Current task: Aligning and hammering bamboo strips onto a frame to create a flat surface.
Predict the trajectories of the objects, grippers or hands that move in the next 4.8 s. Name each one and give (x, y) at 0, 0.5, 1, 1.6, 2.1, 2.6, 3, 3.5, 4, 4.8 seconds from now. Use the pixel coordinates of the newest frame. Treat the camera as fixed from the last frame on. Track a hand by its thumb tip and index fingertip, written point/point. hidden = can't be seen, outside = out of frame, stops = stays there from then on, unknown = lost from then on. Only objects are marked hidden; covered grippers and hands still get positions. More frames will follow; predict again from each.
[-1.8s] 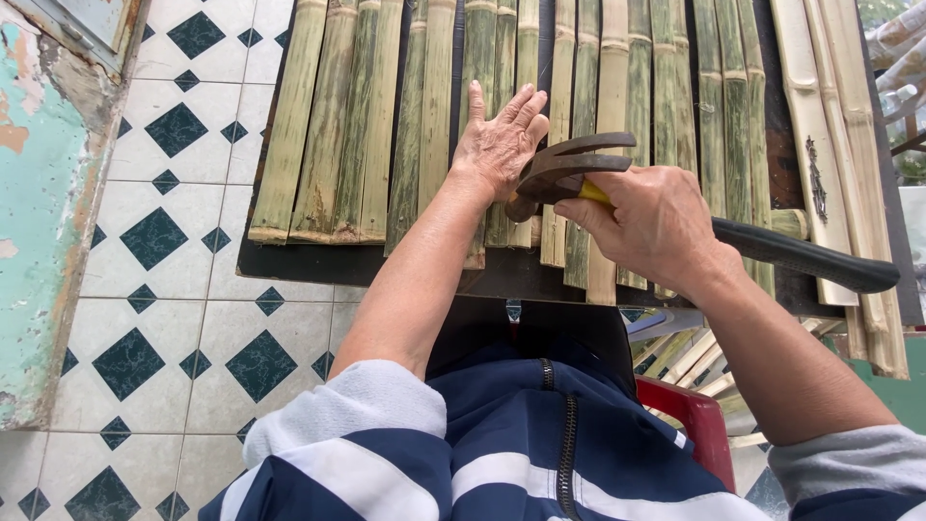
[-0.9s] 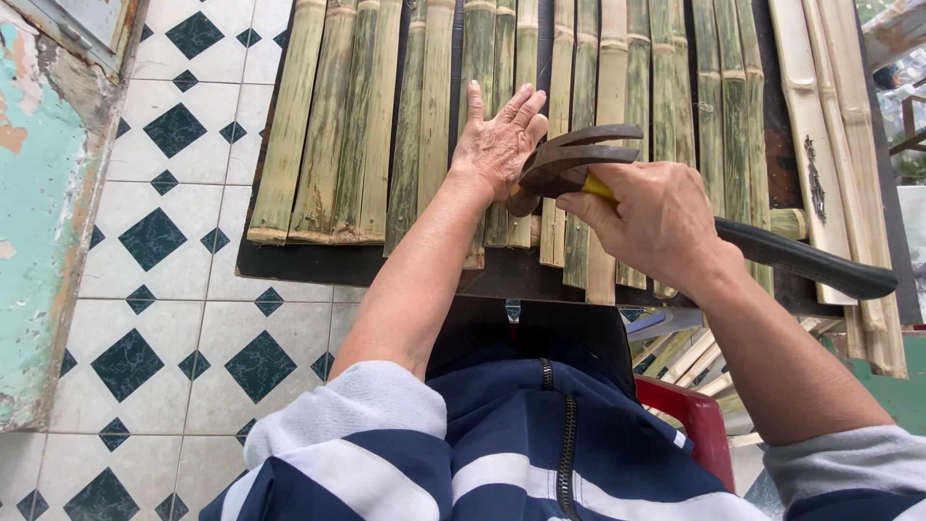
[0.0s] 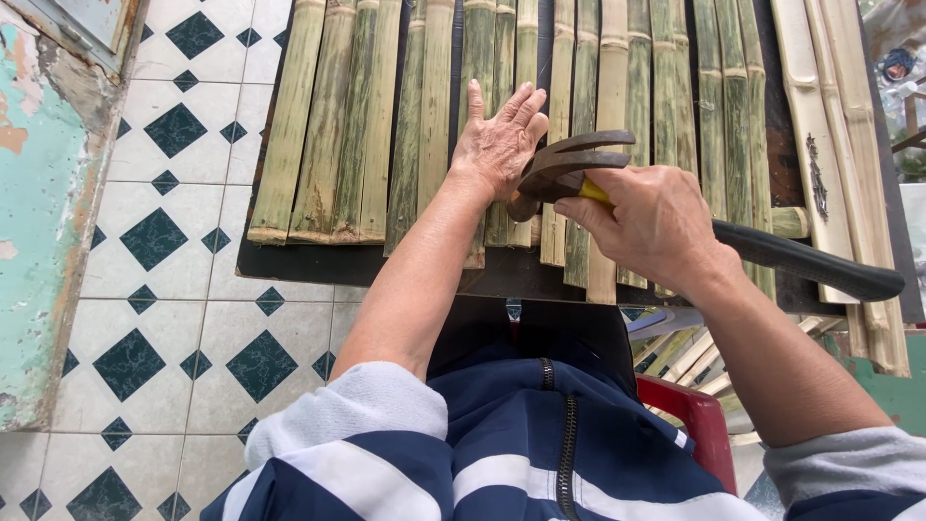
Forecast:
claw hammer with yellow and black handle: (694, 227) (686, 235) (688, 232) (692, 229) (682, 240) (680, 217) (682, 233) (692, 228) (685, 233) (795, 138)
left hand: (525, 167)/(540, 117) (558, 152)/(539, 127) (541, 153)/(539, 121) (530, 168)/(541, 116) (555, 152)/(538, 123) (545, 146)/(540, 120) (559, 152)/(541, 119) (524, 164)/(547, 108) (550, 156)/(547, 107) (566, 157)/(546, 104)
right hand: (563, 201)/(585, 193) (556, 213)/(585, 207) (552, 210)/(584, 202) (562, 201)/(583, 197) (551, 214)/(582, 212) (572, 189)/(589, 168) (556, 214)/(582, 205) (568, 203)/(588, 186) (560, 207)/(591, 219) outside/(906, 57)

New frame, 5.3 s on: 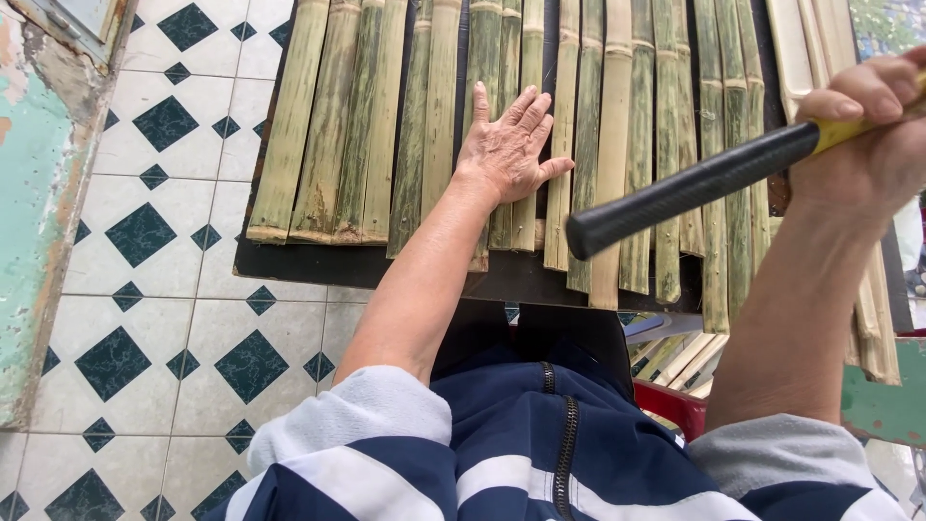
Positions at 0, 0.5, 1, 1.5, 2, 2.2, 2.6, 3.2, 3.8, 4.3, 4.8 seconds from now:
claw hammer with yellow and black handle: (796, 142) (712, 120) (617, 96) (649, 86) (641, 95) (661, 91) (668, 105) (668, 96) (664, 98) (664, 109) (686, 107)
left hand: (572, 161)/(552, 109) (572, 162)/(552, 110) (550, 157)/(560, 112) (549, 154)/(552, 111) (560, 158)/(551, 113) (563, 157)/(550, 112) (572, 160)/(550, 112) (560, 154)/(552, 111) (566, 160)/(552, 112) stops
right hand: outside outside/(785, 49) (598, 34)/(584, 99) outside/(597, 106) (635, 29)/(594, 103) (670, 11)/(609, 101) (705, 19)/(627, 109) (684, 21)/(624, 95) (675, 20)/(610, 111) (684, 42)/(614, 123) (731, 34)/(633, 102)

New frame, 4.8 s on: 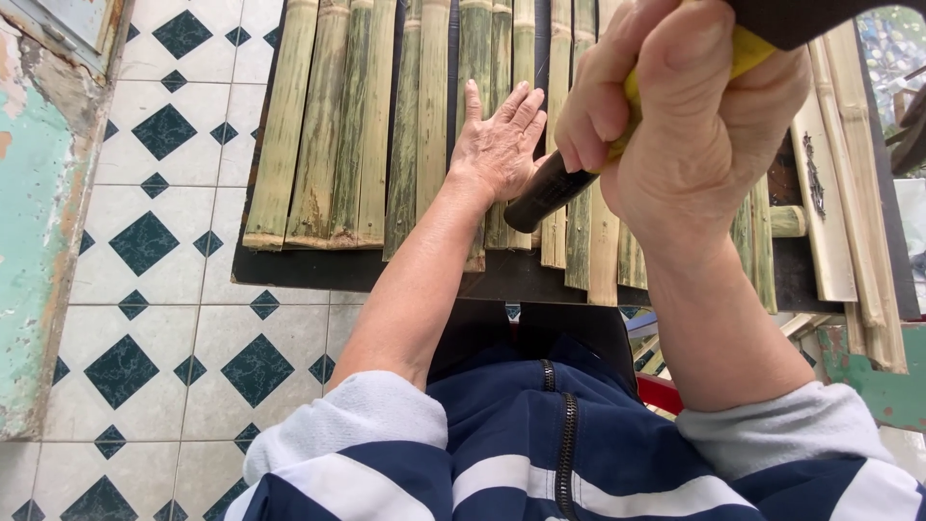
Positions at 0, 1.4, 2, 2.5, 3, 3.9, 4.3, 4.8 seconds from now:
claw hammer with yellow and black handle: (663, 98) (655, 87) (748, 89) (796, 151) (803, 183) (678, 258) (676, 258) (668, 269)
right hand: (700, 22)/(612, 95) (673, 9)/(614, 97) outside/(862, 26) outside/(886, 107) outside/(832, 96) (579, 224)/(601, 216) (564, 232)/(583, 231) (554, 245)/(559, 219)

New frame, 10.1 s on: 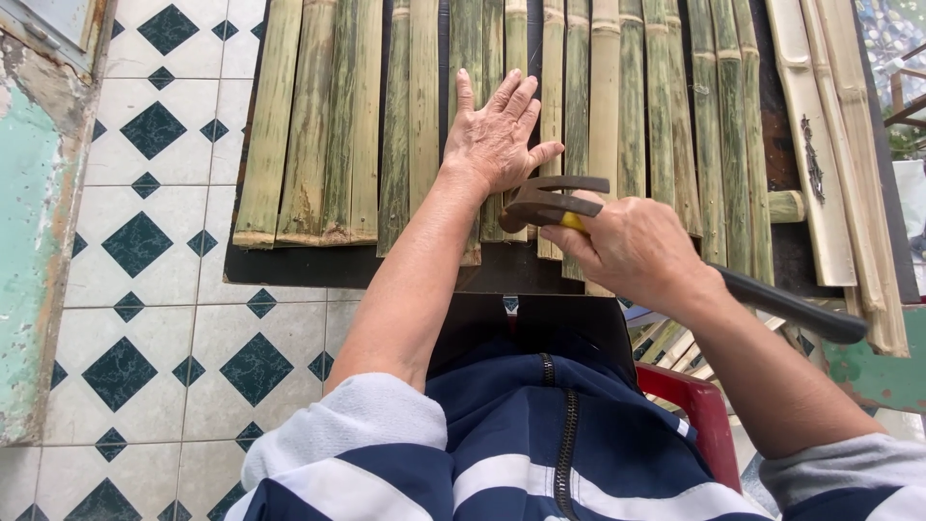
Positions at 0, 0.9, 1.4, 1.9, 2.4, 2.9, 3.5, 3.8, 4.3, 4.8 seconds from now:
claw hammer with yellow and black handle: (674, 259) (689, 251) (685, 258) (680, 260) (685, 237) (679, 242) stops
left hand: (560, 143)/(538, 95) (560, 146)/(539, 96) (560, 144)/(538, 97) (558, 140)/(537, 96) (524, 123)/(526, 92) (528, 120)/(526, 100) (515, 131)/(534, 152) (525, 137)/(527, 144) (500, 109)/(507, 134) (514, 133)/(519, 153)
right hand: (549, 231)/(562, 212) (557, 218)/(597, 234) (550, 227)/(591, 224) (554, 226)/(588, 238) (633, 172)/(639, 210) (623, 177)/(632, 214) stops

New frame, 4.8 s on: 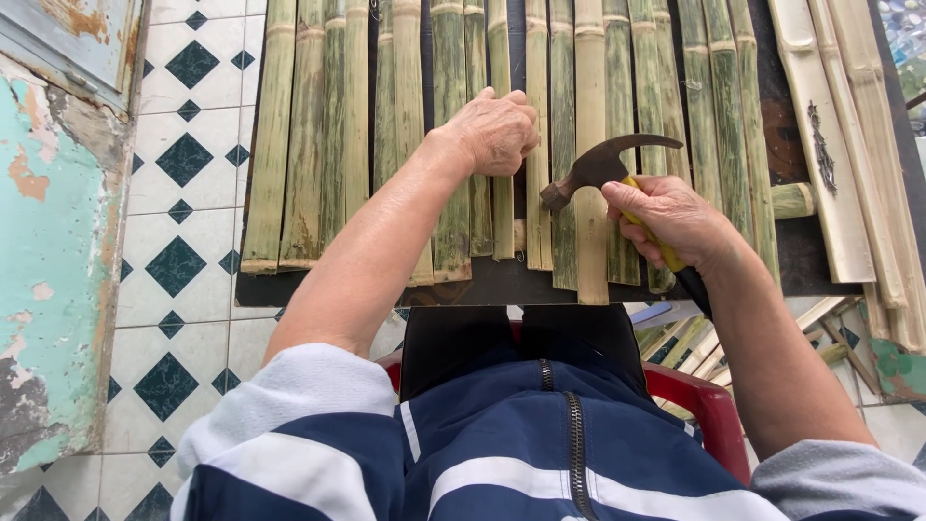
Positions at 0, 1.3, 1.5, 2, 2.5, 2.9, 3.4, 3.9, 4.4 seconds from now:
claw hammer with yellow and black handle: (663, 247) (659, 250) (659, 250) (654, 252) (647, 262) (644, 265) (655, 280) (652, 280) (641, 281)
left hand: (497, 147)/(504, 166) (503, 280)/(512, 209) (500, 267)/(511, 201) (502, 260)/(511, 200) (506, 260)/(510, 200) (490, 280)/(512, 198) (498, 208)/(513, 190) (511, 206)/(514, 189) (512, 206)/(513, 189)
right hand: (603, 187)/(618, 218) (615, 170)/(617, 206) (612, 172)/(616, 206) (608, 185)/(621, 216) (590, 201)/(612, 240) (592, 213)/(605, 237) (583, 235)/(580, 205) (574, 241)/(569, 213) (552, 242)/(549, 234)

